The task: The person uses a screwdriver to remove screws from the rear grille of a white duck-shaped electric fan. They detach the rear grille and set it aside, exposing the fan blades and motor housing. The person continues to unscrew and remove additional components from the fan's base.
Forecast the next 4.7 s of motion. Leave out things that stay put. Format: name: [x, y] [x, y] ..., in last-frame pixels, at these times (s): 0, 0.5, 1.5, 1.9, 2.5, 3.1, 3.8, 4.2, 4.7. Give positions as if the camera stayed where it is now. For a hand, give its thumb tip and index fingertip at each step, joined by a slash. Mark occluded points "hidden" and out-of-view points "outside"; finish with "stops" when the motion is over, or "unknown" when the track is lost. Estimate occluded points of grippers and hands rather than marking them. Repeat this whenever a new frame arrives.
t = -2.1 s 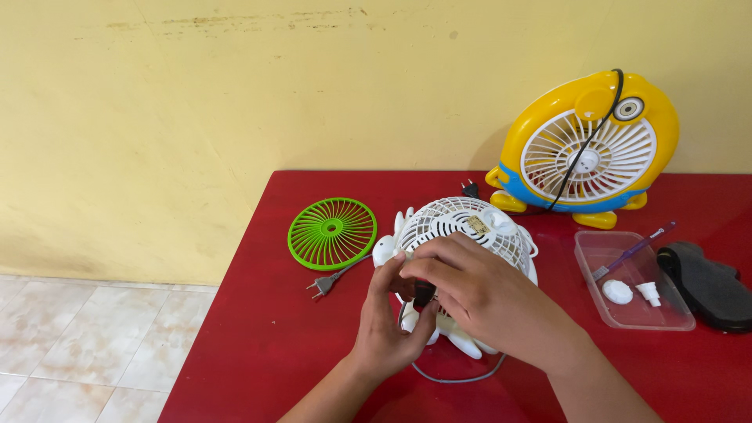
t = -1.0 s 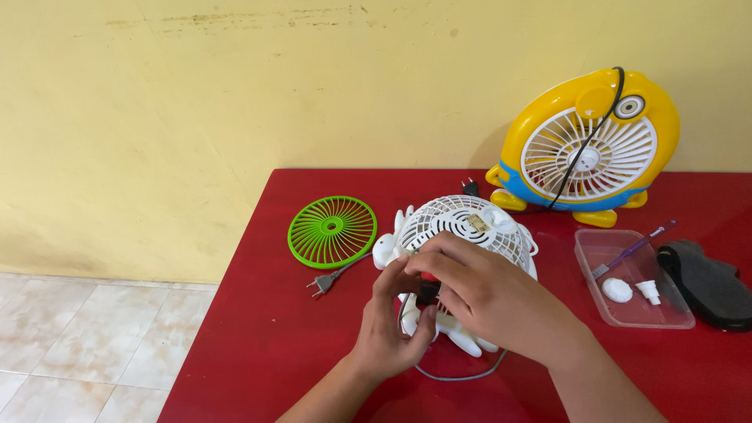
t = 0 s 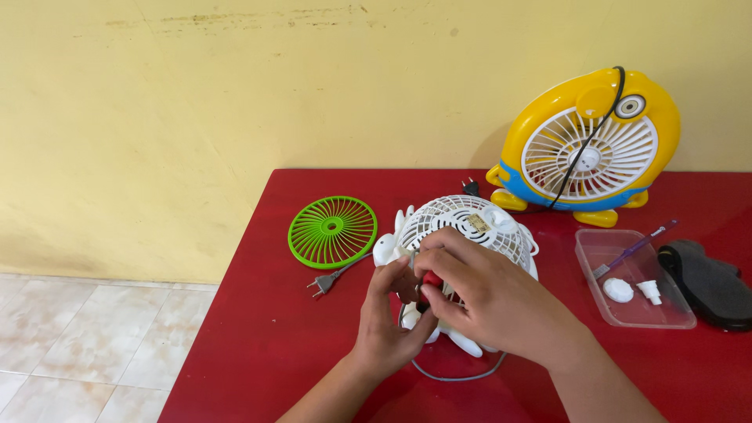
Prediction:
left hand: [436, 307]/[405, 257] [433, 305]/[408, 262] [437, 309]/[412, 274] [431, 306]/[411, 288] [433, 307]/[414, 290] [429, 305]/[410, 288] stops

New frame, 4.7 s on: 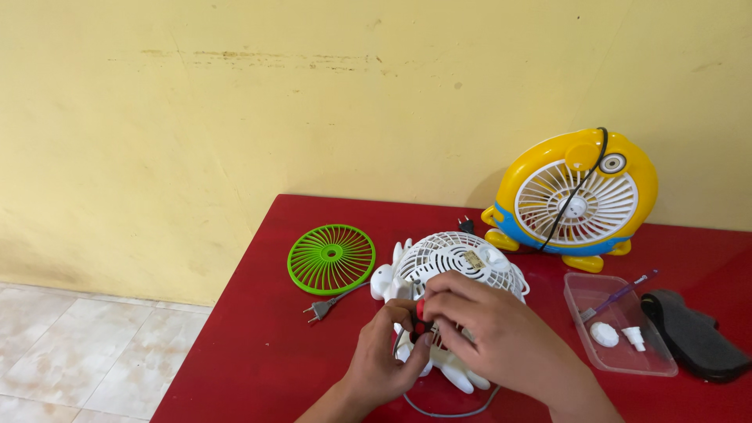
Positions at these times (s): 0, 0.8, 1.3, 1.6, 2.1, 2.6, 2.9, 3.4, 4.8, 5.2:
left hand: [429, 337]/[411, 319] [430, 341]/[410, 326] [427, 342]/[407, 325] [426, 339]/[406, 325] [424, 339]/[406, 322] [423, 338]/[406, 323] [428, 343]/[410, 322] [428, 342]/[412, 315] [416, 336]/[401, 302] [426, 340]/[401, 305]
right hand: [437, 325]/[433, 310] [439, 338]/[426, 312] [433, 336]/[425, 312] [430, 336]/[422, 311] [429, 336]/[421, 313] [429, 337]/[421, 311] [416, 326]/[426, 309] [415, 325]/[424, 306] [431, 336]/[412, 321] [419, 327]/[421, 310]

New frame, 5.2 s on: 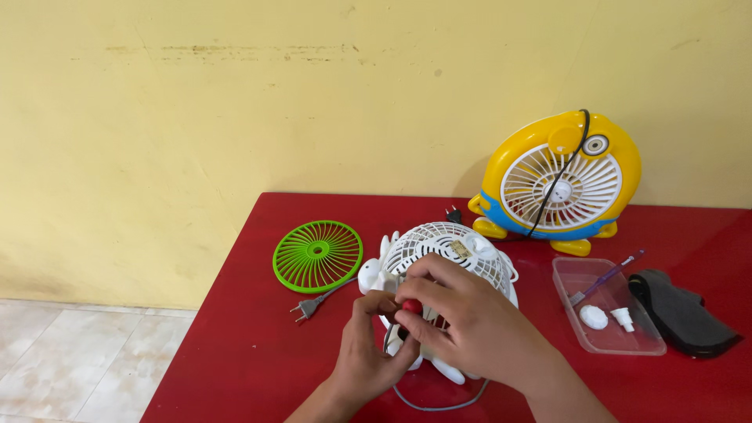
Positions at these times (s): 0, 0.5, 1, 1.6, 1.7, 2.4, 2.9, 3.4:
left hand: [416, 333]/[390, 300] [410, 331]/[385, 296] [421, 332]/[393, 296] [425, 332]/[391, 275] [427, 332]/[394, 276] [421, 329]/[393, 272] [419, 331]/[406, 295] [419, 336]/[414, 304]
right hand: [406, 321]/[407, 304] [415, 328]/[397, 311] [408, 320]/[395, 304] [396, 323]/[398, 296] [397, 322]/[395, 296] [397, 322]/[395, 294] [394, 326]/[390, 294] [388, 320]/[391, 286]

